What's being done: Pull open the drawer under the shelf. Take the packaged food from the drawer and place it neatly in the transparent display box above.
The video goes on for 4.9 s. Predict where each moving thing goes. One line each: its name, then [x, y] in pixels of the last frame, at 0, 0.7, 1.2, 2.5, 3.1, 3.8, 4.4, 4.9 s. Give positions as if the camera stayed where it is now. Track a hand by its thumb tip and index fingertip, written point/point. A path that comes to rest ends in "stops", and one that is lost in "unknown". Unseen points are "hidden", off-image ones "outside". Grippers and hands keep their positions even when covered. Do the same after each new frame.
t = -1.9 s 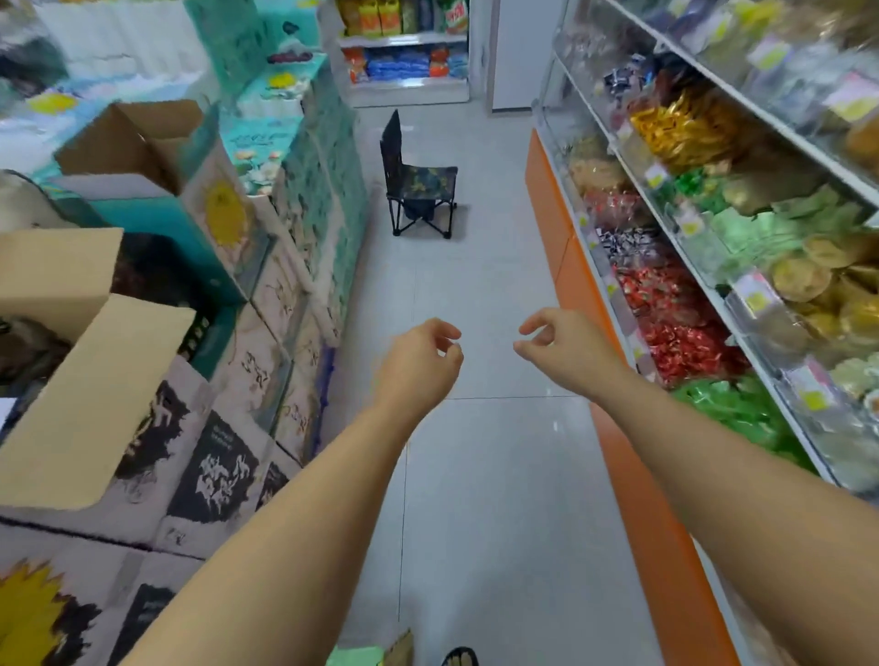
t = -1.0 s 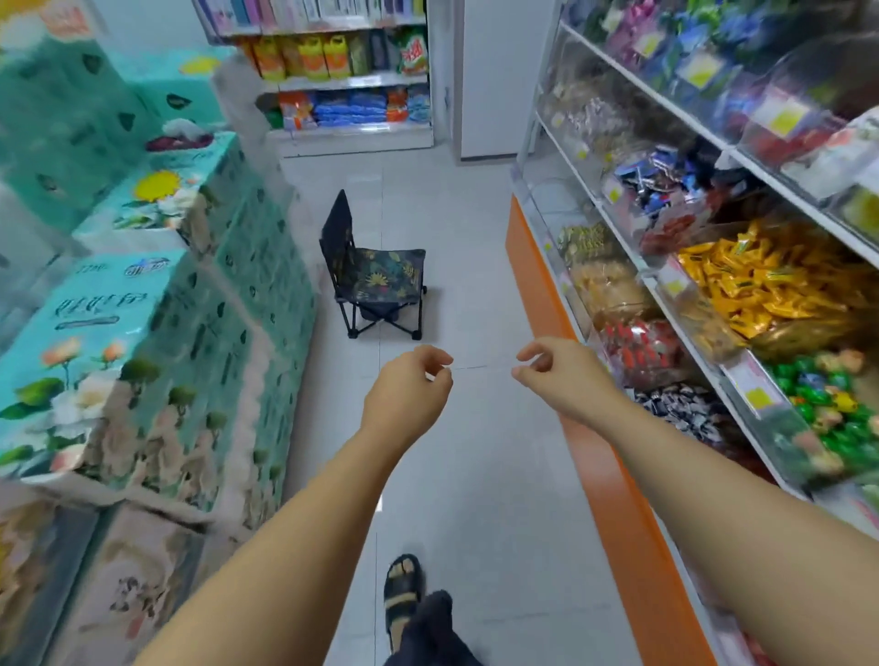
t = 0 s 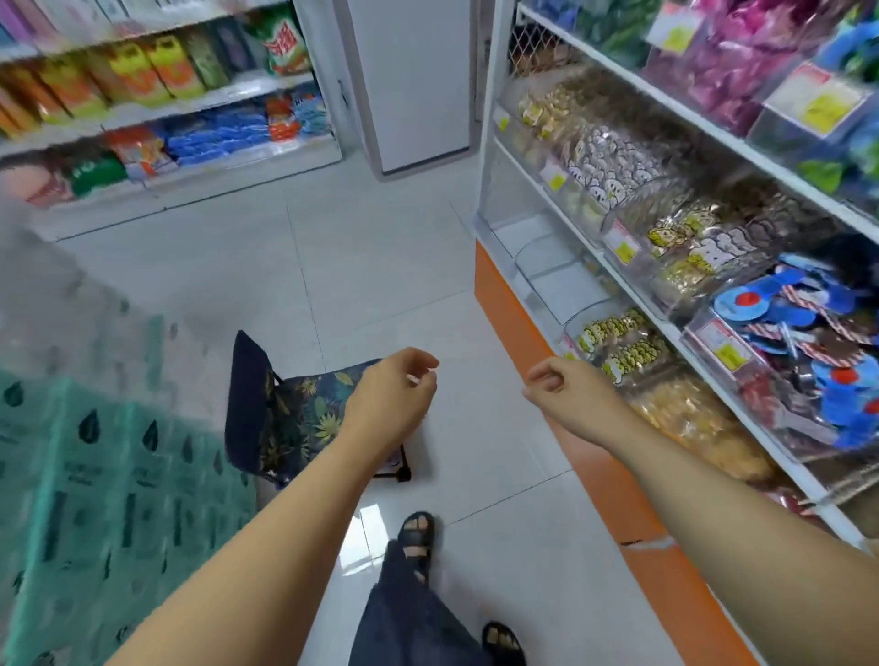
orange drawer: [556, 405] [556, 405] [556, 405] [533, 360] [510, 354] [494, 346] [491, 320] [491, 320]
left hand: [431, 366]/[439, 358] [510, 213]/[519, 216] [517, 182]/[524, 191] [518, 308]/[519, 307] [483, 304]/[492, 306] [463, 312]/[467, 317] [495, 315]/[506, 315] [488, 321]/[513, 317]
right hand: [523, 386]/[525, 377] [561, 259]/[560, 257] [553, 235]/[552, 239] [545, 346]/[545, 344] [502, 340]/[513, 342] [482, 352]/[488, 360] [506, 348]/[519, 338] [498, 357]/[519, 353]

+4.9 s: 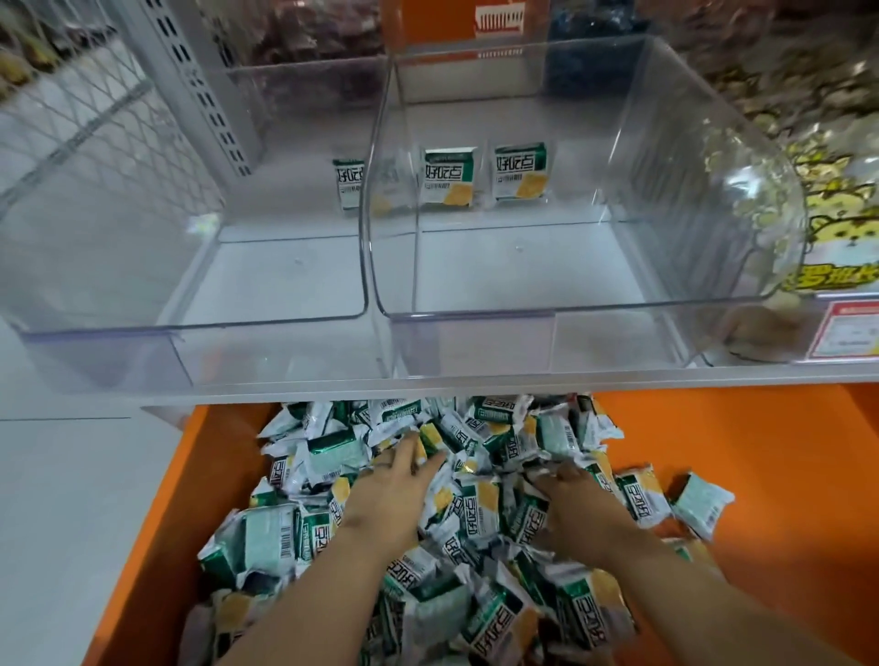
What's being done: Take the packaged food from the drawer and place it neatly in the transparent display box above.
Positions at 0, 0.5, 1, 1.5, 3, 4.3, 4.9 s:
bunch of green-and-white cracker packets: hidden [483, 473] [484, 519] [519, 493] [474, 183] [444, 202] [446, 208]
left hand: [413, 506]/[441, 435] [394, 493]/[435, 442] [388, 498]/[433, 445] [484, 522]/[500, 447] [371, 171]/[353, 106] [359, 142]/[370, 114] [328, 457]/[353, 445]
right hand: [532, 534]/[526, 470] [484, 491]/[487, 446] [488, 563]/[477, 481] [524, 569]/[541, 482] [470, 220]/[469, 127] [452, 202]/[451, 158] [410, 475]/[408, 473]

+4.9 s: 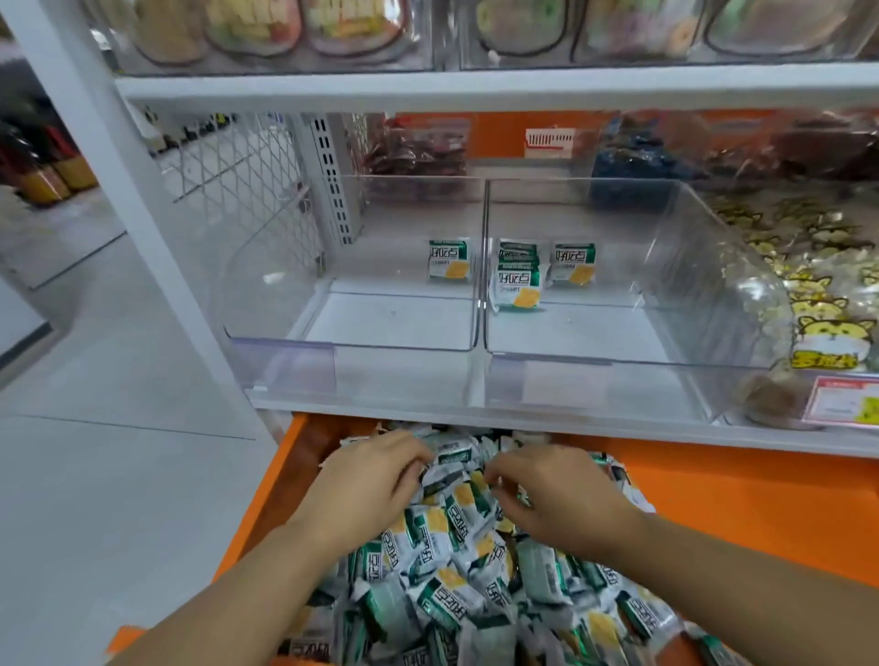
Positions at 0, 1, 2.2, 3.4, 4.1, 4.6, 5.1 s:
bunch of green-and-white cracker packets: hidden [459, 524] [577, 409] [520, 304] stops
left hand: [422, 458]/[439, 454] [383, 525]/[428, 515] [579, 449]/[588, 353] [476, 346]/[502, 329] [440, 397]/[467, 410] [401, 506]/[409, 485] [397, 537]/[405, 485]
right hand: [488, 479]/[481, 482] [477, 544]/[472, 493] [608, 452]/[619, 345] [526, 314]/[535, 257] [533, 411]/[524, 408] [512, 519]/[500, 462] [499, 508]/[501, 462]

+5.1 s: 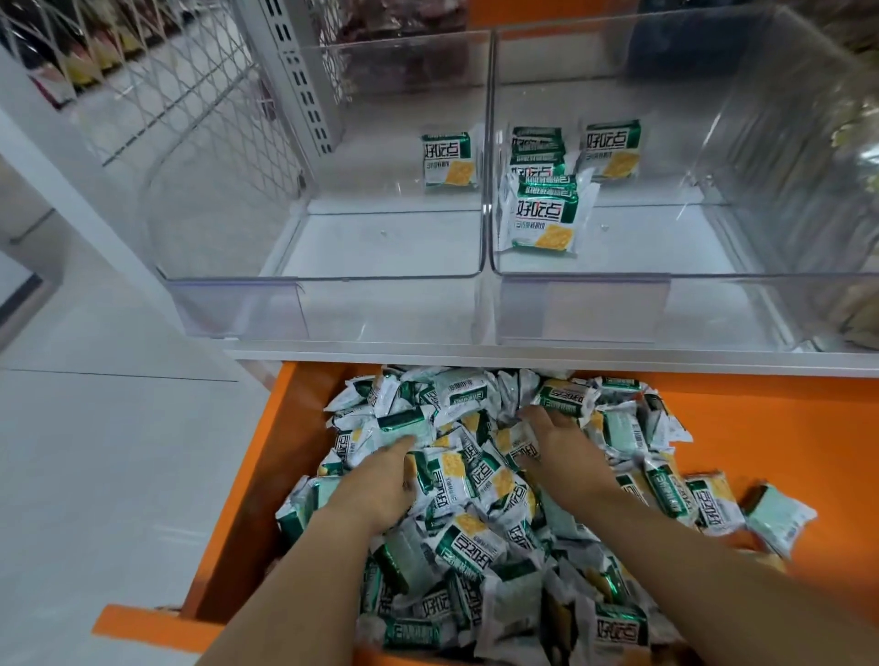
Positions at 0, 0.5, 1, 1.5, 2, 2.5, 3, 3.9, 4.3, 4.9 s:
bunch of green-and-white cracker packets: [515, 445] [512, 444] [516, 463] [581, 430] [584, 387] [587, 401] [617, 237] [552, 238] [544, 233] [542, 240]
left hand: [409, 484]/[415, 429] [387, 483]/[424, 443] [425, 480]/[421, 434] [528, 452]/[528, 381] [537, 346]/[529, 330] [620, 448]/[611, 279] [591, 308]/[545, 131] [487, 298]/[511, 229] [488, 294]/[510, 229] [440, 421]/[459, 412]
right hand: [520, 449]/[521, 400] [526, 468]/[517, 433] [525, 462]/[507, 413] [645, 397]/[661, 296] [604, 390]/[645, 333] [616, 462]/[611, 264] [622, 270]/[614, 153] [554, 262]/[550, 196] [541, 260]/[548, 203] [571, 434]/[559, 427]

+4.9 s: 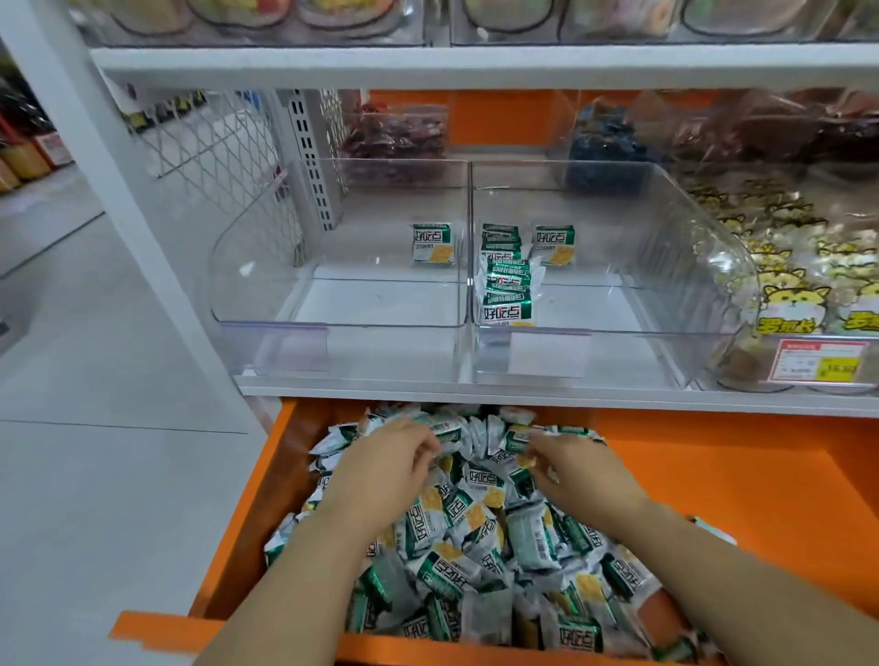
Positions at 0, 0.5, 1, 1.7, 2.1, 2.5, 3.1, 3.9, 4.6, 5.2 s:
bunch of green-and-white cracker packets: hidden hidden [507, 480] [491, 493] [495, 462] [566, 455] [594, 432] [590, 391] [604, 429] [560, 252]
left hand: [430, 442]/[444, 436] [431, 486]/[436, 471] [430, 513]/[431, 472] [433, 515]/[427, 480] [449, 475]/[436, 419] [509, 472]/[488, 433] [559, 392]/[528, 379] [556, 385]/[533, 342] [610, 467]/[584, 347] [465, 305]/[470, 269]
right hand: [532, 459]/[522, 454] [518, 475]/[522, 424] [521, 471]/[513, 455] [505, 513]/[504, 462] [533, 505]/[518, 435] [593, 478]/[598, 405] [629, 482]/[600, 397] [621, 411]/[626, 374] [641, 525]/[603, 313] [550, 300]/[550, 191]

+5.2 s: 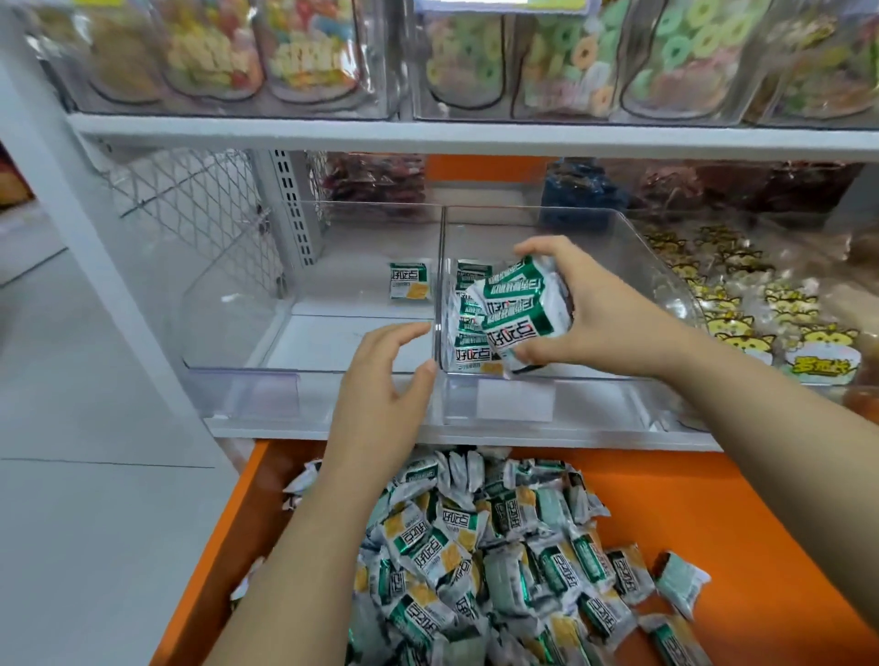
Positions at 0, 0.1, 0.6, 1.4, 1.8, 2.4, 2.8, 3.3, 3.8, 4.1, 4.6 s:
bunch of green-and-white cracker packets: [519, 308] [512, 302] [487, 348] [478, 354] [479, 356] [471, 355] stops
left hand: [431, 356]/[436, 321] [434, 359]/[442, 323] [440, 362]/[450, 327] [440, 364]/[450, 330] [438, 366]/[448, 334] [437, 367]/[447, 336] [434, 367]/[444, 338] stops
right hand: [511, 353]/[509, 252] [507, 347]/[501, 252] [490, 373]/[466, 320] [487, 372]/[491, 330] [485, 358]/[513, 368] [483, 363]/[481, 348] [492, 341]/[477, 339] [480, 347]/[474, 366] [486, 350]/[483, 370] [492, 354]/[490, 378] [478, 341]/[467, 363]

